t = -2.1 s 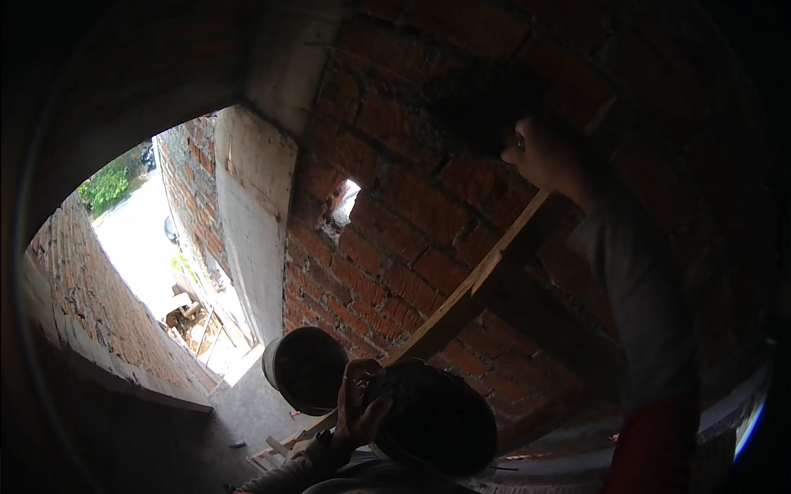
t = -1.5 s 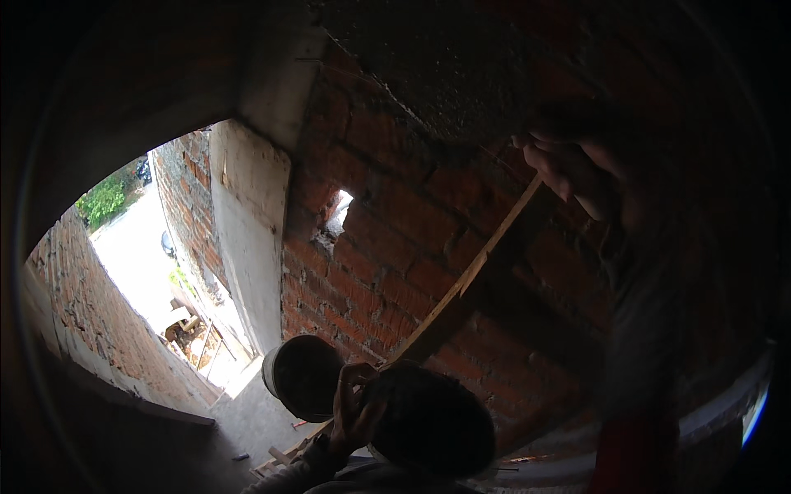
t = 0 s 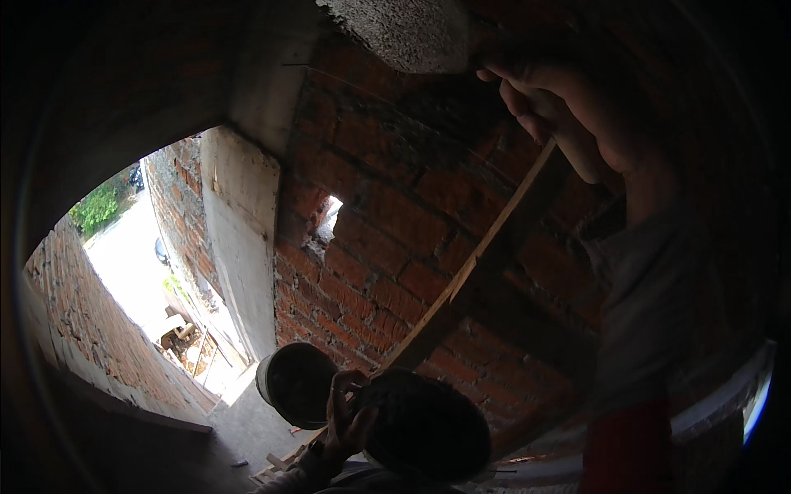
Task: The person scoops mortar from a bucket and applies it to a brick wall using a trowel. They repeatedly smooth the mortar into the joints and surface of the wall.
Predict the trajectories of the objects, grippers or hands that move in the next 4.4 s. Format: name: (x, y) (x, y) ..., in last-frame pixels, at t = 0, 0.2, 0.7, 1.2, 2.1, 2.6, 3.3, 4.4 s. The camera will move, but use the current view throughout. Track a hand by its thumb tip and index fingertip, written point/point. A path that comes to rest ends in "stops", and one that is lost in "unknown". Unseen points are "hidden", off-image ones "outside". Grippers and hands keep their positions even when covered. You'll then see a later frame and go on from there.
steel trowel with wooden handle: (420, 35) (481, 77) (476, 135) (443, 114) (564, 42) (427, 59) (491, 430) (460, 439)
left hand: (376, 407)/(372, 393) (375, 406)/(369, 389) (374, 404)/(365, 376) (372, 409)/(365, 385) (371, 407)/(362, 379) (376, 405)/(372, 392) (377, 405)/(377, 392) (371, 402)/(362, 382)
right hand: (511, 74)/(507, 87) (497, 81)/(520, 103) (562, 151)/(578, 132) (487, 131)/(505, 121) (550, 79)/(561, 61) (487, 89)/(499, 128) (541, 413)/(550, 404) (489, 448)/(503, 449)

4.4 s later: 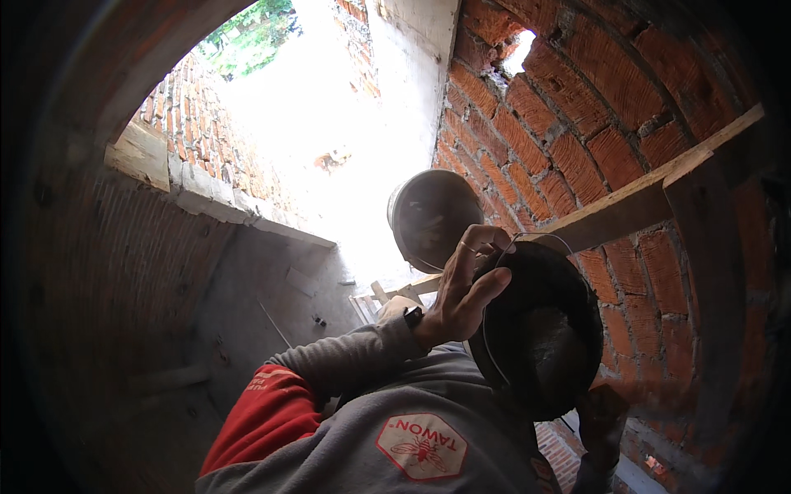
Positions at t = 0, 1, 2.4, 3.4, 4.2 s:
steel trowel with wooden handle: (556, 358) (632, 254) (608, 380) (598, 382) (598, 382)
left hand: (503, 272)/(504, 241) (507, 272)/(508, 243) (479, 242)/(478, 207) (430, 241)/(428, 239) (446, 227)/(444, 225)
right hand: (577, 395)/(586, 406) (659, 348)/(682, 340) (664, 410)/(672, 412) (722, 395)/(732, 387) (726, 382)/(740, 382)

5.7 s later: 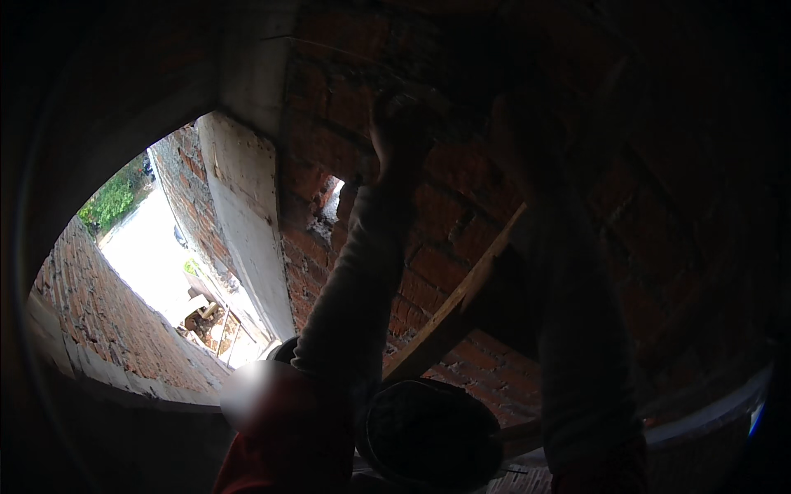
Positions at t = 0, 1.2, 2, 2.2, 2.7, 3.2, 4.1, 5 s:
small flat tile piece: (418, 93) (434, 89) stops
left hand: (397, 96)/(404, 86) (432, 90)/(407, 80) (447, 109)/(415, 84) (448, 106)/(417, 78) (436, 102)/(409, 80) (417, 112)/(419, 103) (438, 103)/(416, 81) (457, 108)/(407, 76)
right hand: (496, 120)/(504, 116) (490, 111)/(503, 110) (492, 110)/(499, 110) (493, 110)/(500, 105) (494, 105)/(497, 105) (499, 110)/(493, 122) (481, 123)/(476, 108) (477, 129)/(475, 102)

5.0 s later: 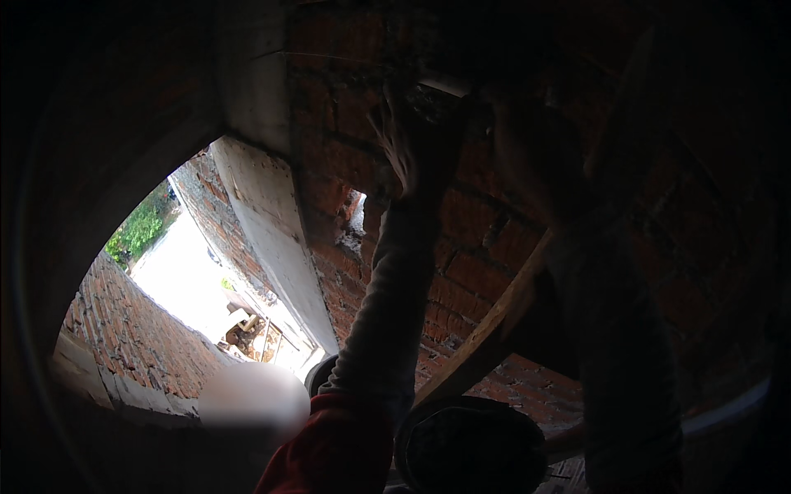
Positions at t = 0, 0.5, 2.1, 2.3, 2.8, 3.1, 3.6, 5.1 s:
steel trowel with wooden handle: (552, 445) (552, 445) (530, 456) (526, 450) (516, 467) (506, 463) (505, 432) (482, 40)
small flat tile piece: (444, 85) (443, 85) (363, 418) (403, 438) (427, 443) (417, 443) (345, 383) (348, 360)
left hand: (475, 103)/(413, 75) (482, 99)/(411, 73) (352, 431)/(352, 392) (410, 464)/(385, 398) (449, 464)/(416, 402) (430, 469)/(395, 398) (328, 415)/(354, 366) (324, 369)/(352, 349)
right hand: (500, 125)/(493, 94) (502, 126)/(496, 96) (564, 453)/(569, 442) (565, 453)/(569, 444) (551, 468)/(556, 464) (563, 467)/(571, 466) (571, 455)/(587, 455) (562, 6)/outside

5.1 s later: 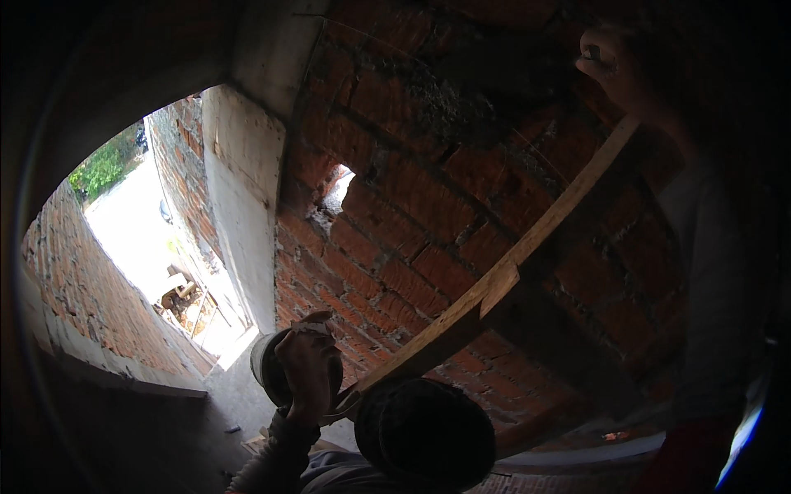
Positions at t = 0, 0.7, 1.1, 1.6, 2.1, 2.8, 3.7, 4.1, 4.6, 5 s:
steel trowel with wooden handle: (513, 68) (502, 88) (525, 80) (535, 51) (513, 80) (537, 81) (534, 84) (535, 85) (531, 343) (507, 436)
small flat tile piece: (314, 329) (309, 328) (324, 330) (340, 325) (296, 329) (297, 329) (302, 329) (316, 325) (306, 311) (397, 301)
left hand: (291, 334)/(319, 319) (286, 331)/(310, 320) (306, 333)/(334, 323) (326, 324)/(353, 319) (272, 334)/(298, 320) (274, 334)/(300, 320) (283, 332)/(308, 322) (307, 332)/(322, 317) (316, 332)/(297, 299) (394, 319)/(383, 282)
right hand: (588, 63)/(595, 55) (563, 77)/(577, 68) (599, 77)/(604, 62) (626, 138)/(609, 147) (590, 86)/(596, 65) (618, 68)/(613, 53) (612, 79)/(620, 79) (621, 76)/(618, 69) (645, 341)/(660, 301) (502, 431)/(507, 403)

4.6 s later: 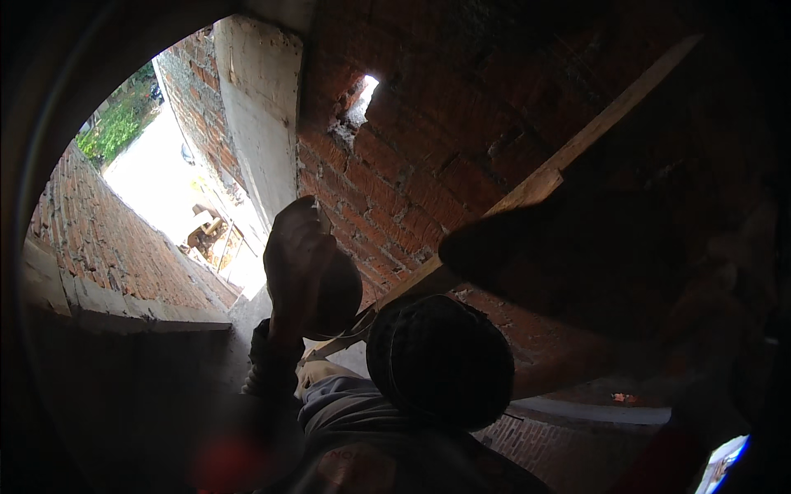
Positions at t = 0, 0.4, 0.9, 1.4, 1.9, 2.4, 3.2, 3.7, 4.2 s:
steel trowel with wooden handle: (569, 266) (527, 376) stops
small flat tile piece: (319, 217) (419, 202) (480, 23) (495, 10) outside outside outside stops
left hand: (329, 241)/(309, 205) (415, 224)/(403, 177) (492, 39)/(476, 20) (506, 27)/(495, 11) (518, 18)/outside (513, 21)/outside (514, 19)/(517, 15) outside (516, 34)/(501, 3)
right hand: (697, 285)/(717, 239) (526, 368)/(535, 335) (549, 36)/(560, 42) (554, 32)/(564, 28) (550, 34)/(563, 21) (554, 35)/(559, 27) (552, 23)/(559, 29) stops

